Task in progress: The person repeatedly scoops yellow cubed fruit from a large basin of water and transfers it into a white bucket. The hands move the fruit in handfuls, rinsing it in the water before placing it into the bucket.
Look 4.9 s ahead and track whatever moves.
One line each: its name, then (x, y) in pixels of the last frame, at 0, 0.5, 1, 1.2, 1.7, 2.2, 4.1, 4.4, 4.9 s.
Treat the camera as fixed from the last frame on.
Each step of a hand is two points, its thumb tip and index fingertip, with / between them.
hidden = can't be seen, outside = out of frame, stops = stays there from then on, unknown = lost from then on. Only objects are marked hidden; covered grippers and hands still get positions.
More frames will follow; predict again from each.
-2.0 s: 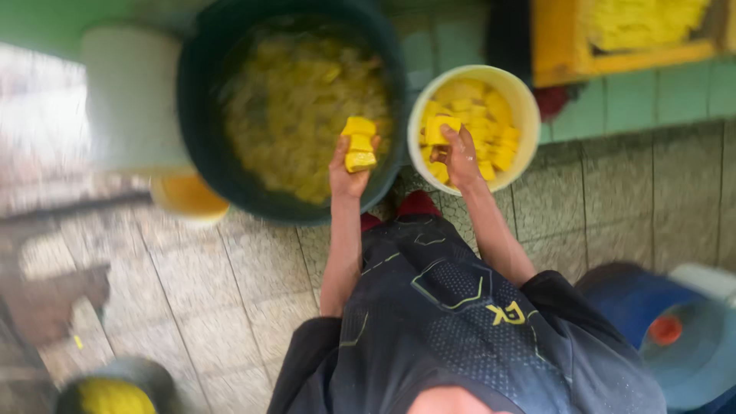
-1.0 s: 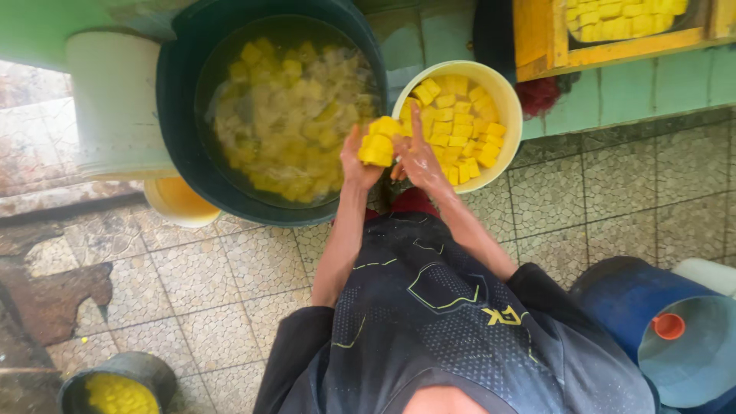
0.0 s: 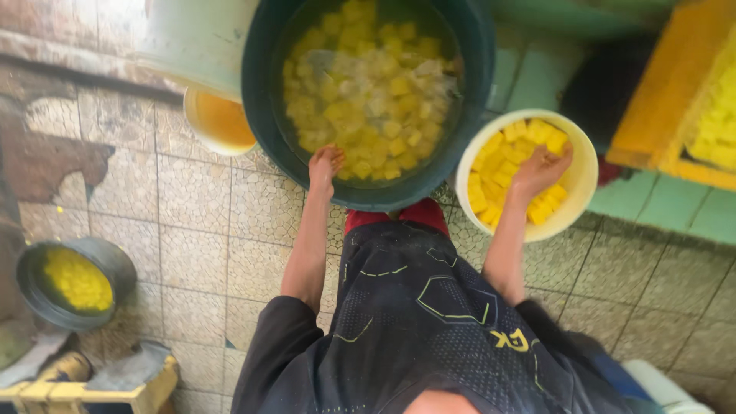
small handful of yellow cubes: hidden hidden hidden hidden (361, 84) (441, 102) hidden hidden hidden
small handful of yellow cubes: hidden hidden hidden hidden (380, 73) (442, 102) hidden hidden hidden
stack of yellow cubes: hidden hidden hidden hidden hidden hidden hidden (379, 125) (329, 147)
left hand: (332, 147)/(336, 144) (353, 121)/(348, 113) (356, 124)/(352, 115) (356, 115)/(351, 106) (354, 66)/(358, 57) (422, 81)/(445, 83) (387, 109)/(388, 100) (374, 116)/(379, 111) (311, 140)/(329, 125)
right hand: (542, 147)/(570, 143) (391, 88)/(402, 77) (370, 81)/(379, 65) (375, 78)/(384, 58) (375, 76)/(382, 53) (429, 97)/(453, 83) (427, 123)/(436, 108) (403, 125)/(410, 115) (337, 103)/(341, 89)

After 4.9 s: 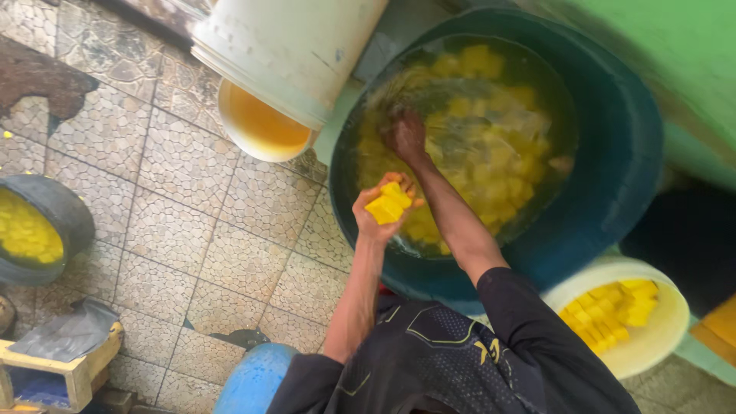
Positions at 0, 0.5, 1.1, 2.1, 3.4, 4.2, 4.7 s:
stack of yellow cubes: (389, 204) (387, 193) (395, 172) (492, 221) hidden hidden hidden
small handful of yellow cubes: hidden hidden (438, 170) (527, 287) hidden hidden hidden
left hand: (371, 190)/(395, 181) (367, 179)/(385, 173) (383, 157)/(395, 153) (484, 200)/(503, 202) (377, 172)/(374, 163) (429, 140)/(434, 120) (455, 125)/(459, 117)
right hand: (384, 126)/(392, 112) (377, 114)/(384, 100) (443, 170)/(441, 162) (524, 285)/(553, 270) (545, 247)/(559, 242) (430, 171)/(439, 166) (476, 166)/(479, 165)

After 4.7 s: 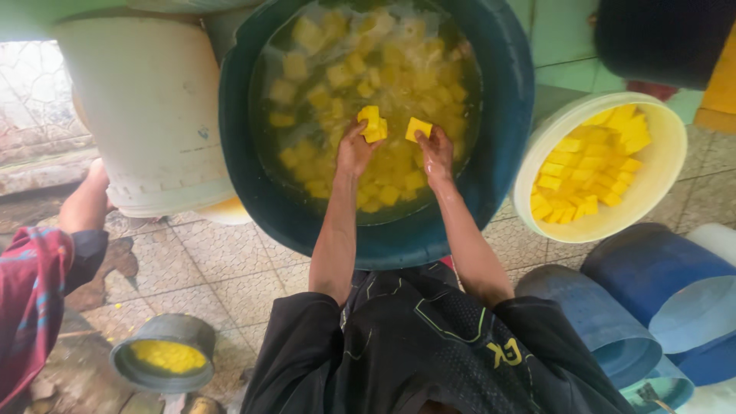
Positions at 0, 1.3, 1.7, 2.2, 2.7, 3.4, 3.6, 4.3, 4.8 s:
stack of yellow cubes: (371, 123) (365, 140) (417, 147) (546, 164) (615, 205) hidden hidden hidden hidden
small handful of yellow cubes: hidden hidden (465, 148) (598, 204) hidden hidden hidden hidden hidden
left hand: (365, 123)/(366, 110) (346, 133)/(355, 112) (400, 134)/(420, 112) (537, 150)/(546, 137) (599, 169)/(623, 168) (475, 158)/(472, 146) (386, 152)/(387, 148) (351, 105)/(351, 97) (366, 101)/(366, 87)
right hand: (417, 133)/(421, 127) (379, 118)/(383, 97) (474, 158)/(472, 138) (589, 218)/(615, 198) (620, 230)/(665, 207) (544, 169)/(560, 143) (561, 170)/(570, 143) (390, 111)/(397, 94) (414, 117)/(429, 101)

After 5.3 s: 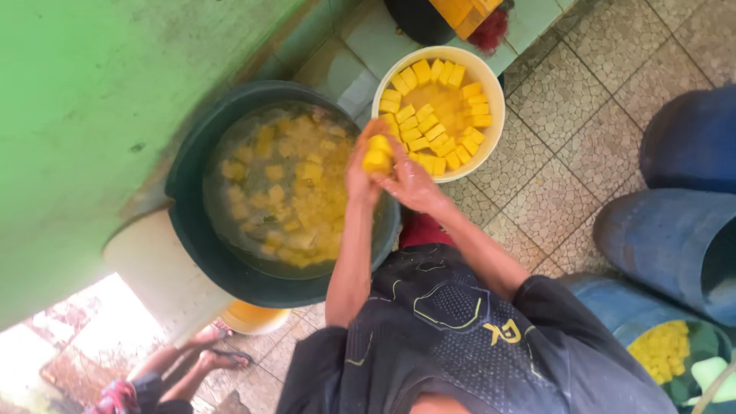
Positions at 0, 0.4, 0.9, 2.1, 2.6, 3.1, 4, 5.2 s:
small handful of yellow cubes: (377, 155) (448, 115) hidden hidden hidden hidden hidden hidden
stack of yellow cubes: hidden hidden hidden hidden (297, 190) (270, 188) (263, 191) (380, 161)
left hand: (363, 143)/(374, 124) (410, 110)/(400, 106) (428, 141)/(405, 121) (302, 177)/(294, 171) (280, 179)/(293, 174) (257, 187)/(266, 178) (243, 195)/(258, 183) (352, 149)/(374, 136)
right hand: (375, 177)/(392, 133) (444, 125)/(447, 111) (406, 109)/(394, 89) (318, 156)/(321, 139) (279, 158)/(277, 139) (287, 144)/(285, 129) (272, 144)/(272, 130) (372, 169)/(393, 128)

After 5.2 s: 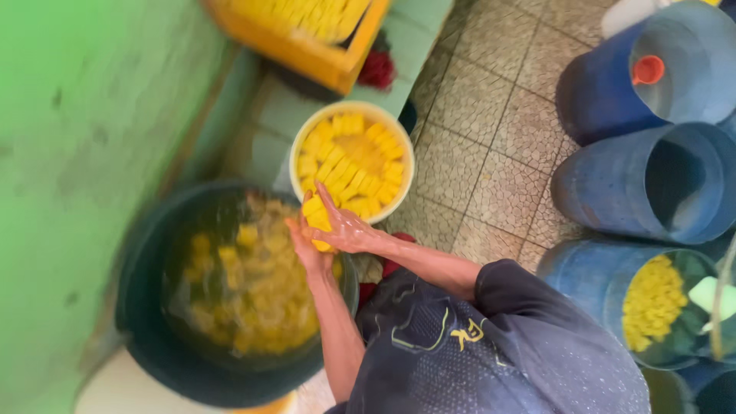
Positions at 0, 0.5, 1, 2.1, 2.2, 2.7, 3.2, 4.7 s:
stack of yellow cubes: (319, 221) (372, 152) hidden hidden hidden hidden hidden hidden
small handful of yellow cubes: hidden hidden hidden (266, 224) (268, 224) (413, 143) (381, 122) (372, 123)
left hand: (288, 220)/(307, 197) (305, 238)/(304, 226) (256, 293)/(256, 287) (233, 251)/(238, 240) (238, 248)/(246, 239) (346, 153)/(333, 141) (360, 142)/(334, 126) (341, 167)/(345, 155)
right hand: (312, 234)/(320, 186) (366, 165)/(366, 136) (358, 150)/(357, 124) (267, 229)/(267, 211) (274, 230)/(272, 215) (416, 147)/(410, 140) (383, 126)/(380, 117) (376, 130)/(373, 114)

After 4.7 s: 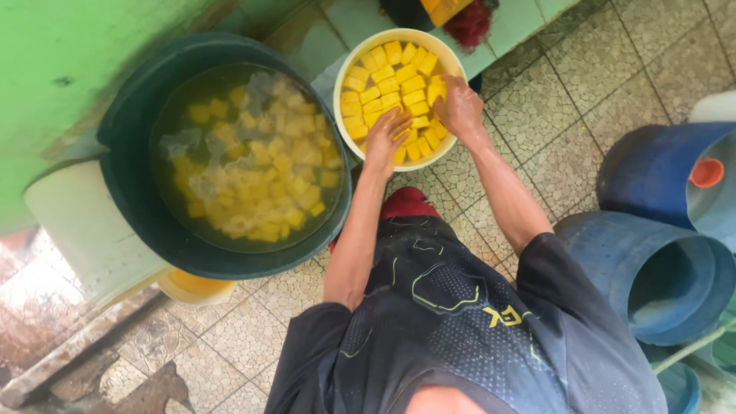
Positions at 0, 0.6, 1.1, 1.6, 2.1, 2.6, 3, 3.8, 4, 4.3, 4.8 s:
yellow cube: hidden hidden hidden (288, 159) (489, 157) (456, 98) (438, 85) hidden hidden hidden hidden
left hand: (388, 118)/(396, 109) (235, 216)/(242, 208) (231, 231)/(240, 225) (241, 192)/(238, 182) (450, 147)/(451, 115) (418, 101)/(426, 89) (415, 104)/(421, 92) (279, 210)/(268, 201) (295, 216)/(291, 211) (285, 232)/(273, 223) (260, 198)/(263, 187)
right hand: (437, 100)/(443, 82) (382, 101)/(387, 94) (248, 165)/(238, 156) (289, 161)/(292, 154) (488, 157)/(494, 148) (459, 101)/(464, 86) (434, 89)/(446, 75) (299, 181)/(296, 172) (274, 174)/(267, 169) (272, 194)/(267, 190) (293, 170)/(291, 148)

